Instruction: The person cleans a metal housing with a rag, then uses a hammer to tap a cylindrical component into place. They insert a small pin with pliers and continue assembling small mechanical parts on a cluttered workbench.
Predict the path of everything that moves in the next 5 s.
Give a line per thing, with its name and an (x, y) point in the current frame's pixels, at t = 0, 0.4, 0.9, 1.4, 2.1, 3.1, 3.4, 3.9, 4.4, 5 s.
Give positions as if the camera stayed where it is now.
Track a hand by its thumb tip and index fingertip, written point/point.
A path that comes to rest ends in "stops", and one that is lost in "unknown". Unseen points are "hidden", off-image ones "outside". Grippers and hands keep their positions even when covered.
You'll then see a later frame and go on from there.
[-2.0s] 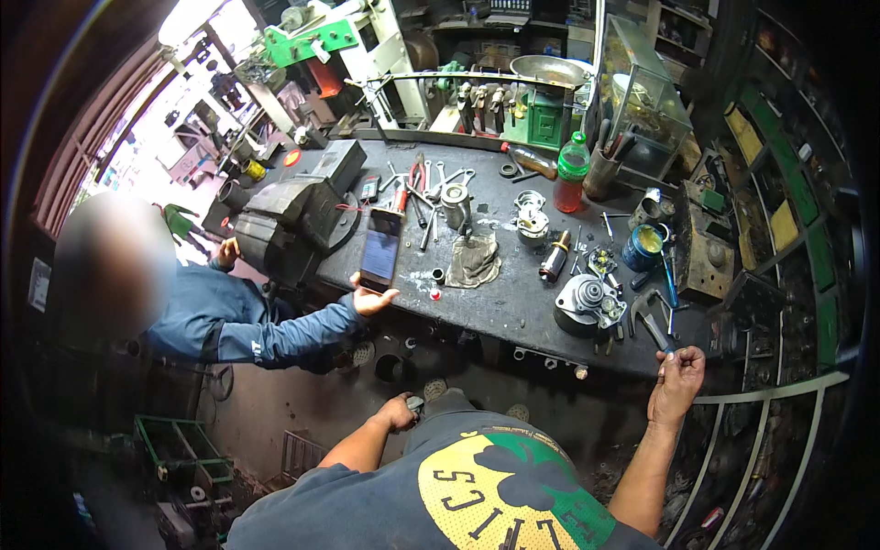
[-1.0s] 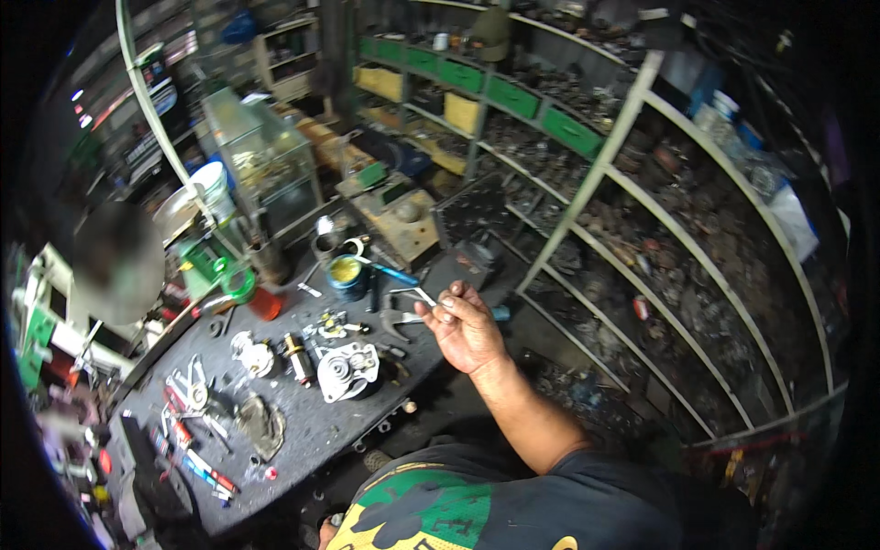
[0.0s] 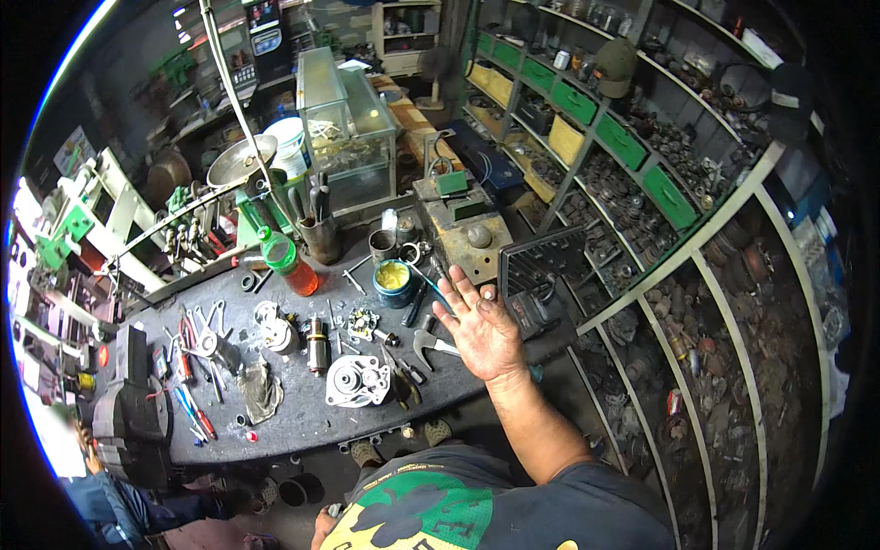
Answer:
light gray rag: (333, 511) hidden hidden hidden (293, 474) (233, 433) (255, 410) (262, 426) (262, 426) (280, 411)
left hand: (353, 514)/(329, 503) (368, 512)/(346, 503) (340, 467)/(321, 457) (332, 451)/(318, 442) (290, 473)/(283, 462) (222, 425)/(207, 414) (253, 419)/(225, 391) (266, 439)/(231, 416) (311, 482)/(278, 465) (242, 424)/(241, 422)
right hand: (484, 304)/(488, 297) (506, 283)/(513, 274) (452, 301)/(439, 235) (459, 316)/(458, 237) (406, 348)/(372, 337) (383, 429)/(377, 380) (402, 428)/(400, 384) (417, 369)/(406, 335) (328, 335)/(322, 307) (265, 424)/(253, 393)

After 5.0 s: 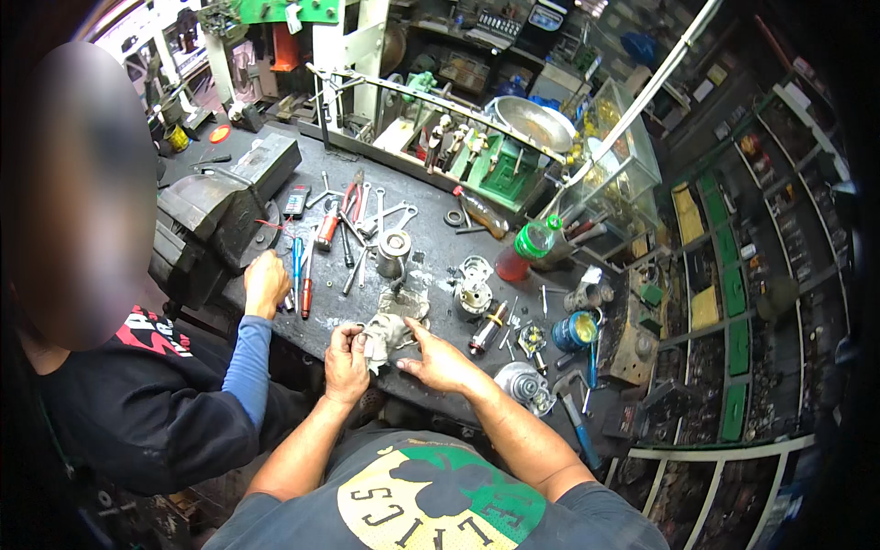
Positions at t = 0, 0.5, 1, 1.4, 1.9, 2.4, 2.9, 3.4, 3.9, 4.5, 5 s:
light gray rag: (384, 338) (444, 314) (401, 372) (383, 382) (466, 337) (518, 364) (403, 364) (426, 374) (447, 341) (450, 319) (465, 347)
blocky silver metal housing: (473, 297) (473, 297) (473, 297) (468, 296) (499, 315) (572, 360) (415, 394) (421, 401) (437, 412) (451, 399) (448, 395)
left hand: (363, 335)/(362, 332) (369, 345)/(367, 338) (435, 370)/(437, 346) (412, 364)/(407, 364) (497, 339)/(508, 314) (548, 384)/(567, 366) (413, 382)/(432, 371) (410, 388)/(432, 377) (406, 377)/(451, 382) (445, 426)/(453, 372) (453, 401)/(458, 355)
right hand: (400, 359)/(406, 321) (516, 303)/(504, 296) (443, 362)/(441, 333) (450, 275)/(478, 271) (521, 351)/(531, 315) (585, 350)/(549, 328) (452, 384)/(448, 373) (459, 401)/(454, 396) (465, 384)/(453, 375) (471, 381)/(455, 373) (501, 399)/(480, 360)

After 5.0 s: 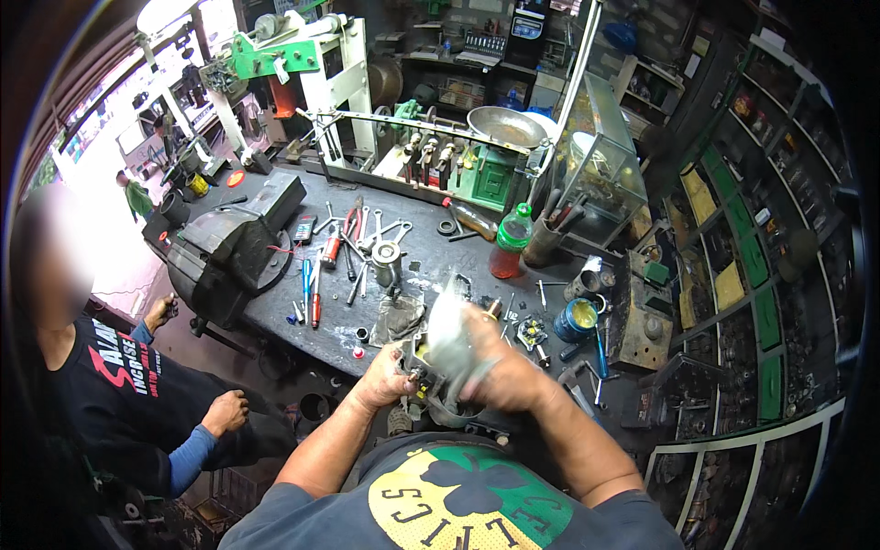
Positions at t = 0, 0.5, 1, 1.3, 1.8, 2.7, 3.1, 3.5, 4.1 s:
light gray rag: (452, 338) (439, 355) (444, 336) (410, 320) (468, 315) (442, 364) (426, 354) (452, 349) (439, 330)
blocky silver metal housing: (433, 382) (437, 367) (442, 349) (456, 325) (453, 322) (420, 326) (429, 320) (464, 301) (444, 291)
left hand: (426, 380)/(439, 342) (426, 351)/(439, 329) (441, 343)/(426, 309) (353, 317)/(411, 293) (432, 325)/(439, 308) (412, 341)/(398, 302) (412, 329)/(425, 315) (425, 323)/(455, 321) (443, 329)/(444, 299)
right hand: (462, 370)/(447, 338) (458, 356)/(443, 339) (442, 357)/(454, 319) (481, 334)/(476, 300) (464, 350)/(493, 299) (426, 354)/(445, 318) (434, 343)/(440, 346) (488, 320)/(470, 323) (476, 325)/(453, 315)

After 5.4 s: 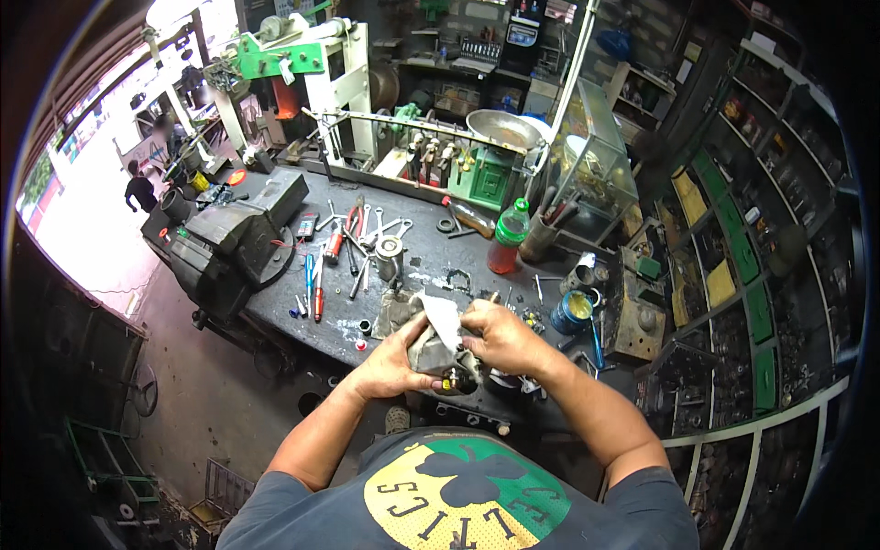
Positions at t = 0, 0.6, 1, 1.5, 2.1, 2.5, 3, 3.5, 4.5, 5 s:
light gray rag: (443, 320) (423, 330) (484, 304) (489, 372) (425, 323) (497, 327) (448, 353) (466, 313) (423, 288) (423, 288)
blocky silver metal housing: (440, 357) (435, 367) (454, 358) (472, 320) (412, 372) (387, 334) (410, 335) (443, 319) (360, 306) (441, 300)
left hand: (443, 390)/(440, 309) (422, 365)/(426, 296) (408, 347)/(457, 341) (450, 350)/(434, 311) (399, 346)/(430, 327) (378, 322)/(411, 303) (397, 320)/(421, 304) (454, 358)/(433, 296) (353, 322)/(370, 301) (421, 312)/(437, 287)
right hand: (457, 341)/(449, 321) (449, 364)/(436, 320) (501, 281)/(470, 278) (502, 301)/(466, 299) (435, 323)/(435, 309) (535, 309)/(515, 300) (476, 342)/(459, 330) (481, 306)/(475, 306) (386, 345)/(408, 275) (460, 324)/(469, 299)

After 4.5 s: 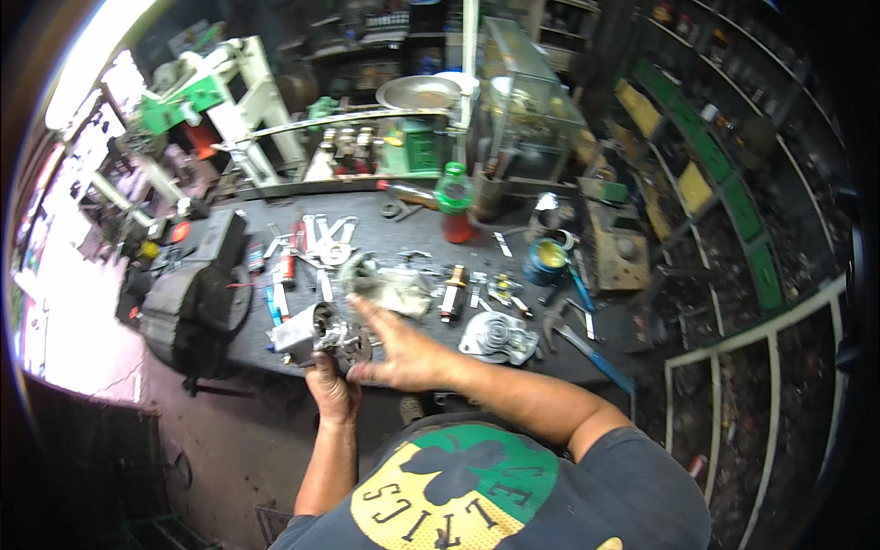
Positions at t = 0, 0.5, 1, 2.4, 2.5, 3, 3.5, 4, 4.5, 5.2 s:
blocky silver metal housing: (319, 338) (389, 312) (382, 328) (520, 325) (518, 329) (512, 339) (511, 338) (494, 336) (493, 336) (512, 342)
left hand: (315, 359)/(330, 327) (372, 332)/(387, 295) (395, 345)/(369, 316) (512, 350)/(500, 283) (506, 361)/(499, 293) (496, 367)/(492, 301) (492, 370)/(483, 314) (504, 370)/(494, 317) (502, 372)/(492, 319) (491, 365)/(501, 316)
right hand: (355, 370)/(354, 291) (415, 333)/(416, 305) (573, 348)/(584, 298) (528, 358)/(550, 319) (526, 367)/(550, 323) (521, 374)/(545, 324) (521, 367)/(545, 312) (492, 319)/(497, 313) (490, 320)/(496, 319) (514, 364)/(529, 319)

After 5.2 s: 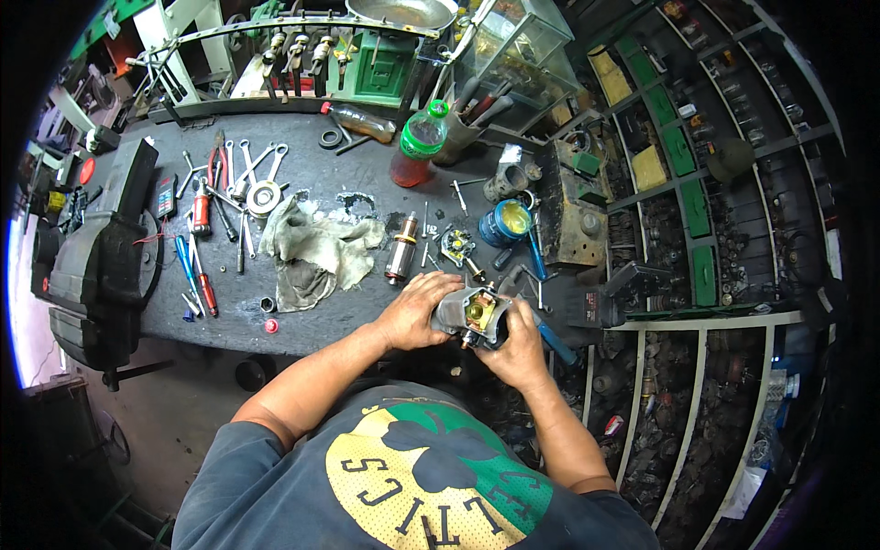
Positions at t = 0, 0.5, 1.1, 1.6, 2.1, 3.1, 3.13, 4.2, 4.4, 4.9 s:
blue-handled claw hammer: (539, 323) (539, 323) (541, 312) (567, 336) (560, 346) (608, 364) (605, 361) (551, 362) (594, 357) (616, 370)
left hand: (443, 334)/(459, 283) (435, 334)/(451, 278) (434, 331)/(447, 282) (437, 327)/(438, 274) (449, 326)/(452, 279) (441, 325)/(441, 276) (442, 325)/(442, 276) (445, 324)/(449, 276) (445, 325)/(448, 276) (437, 325)/(437, 274)
right hand: (474, 341)/(497, 296) (476, 344)/(504, 290) (520, 317)/(524, 303) (539, 330)/(535, 339) (549, 339)/(547, 346) (563, 342)/(569, 313) (564, 341)/(570, 312) (533, 329)/(540, 298) (560, 335)/(569, 307) (565, 346)/(577, 315)

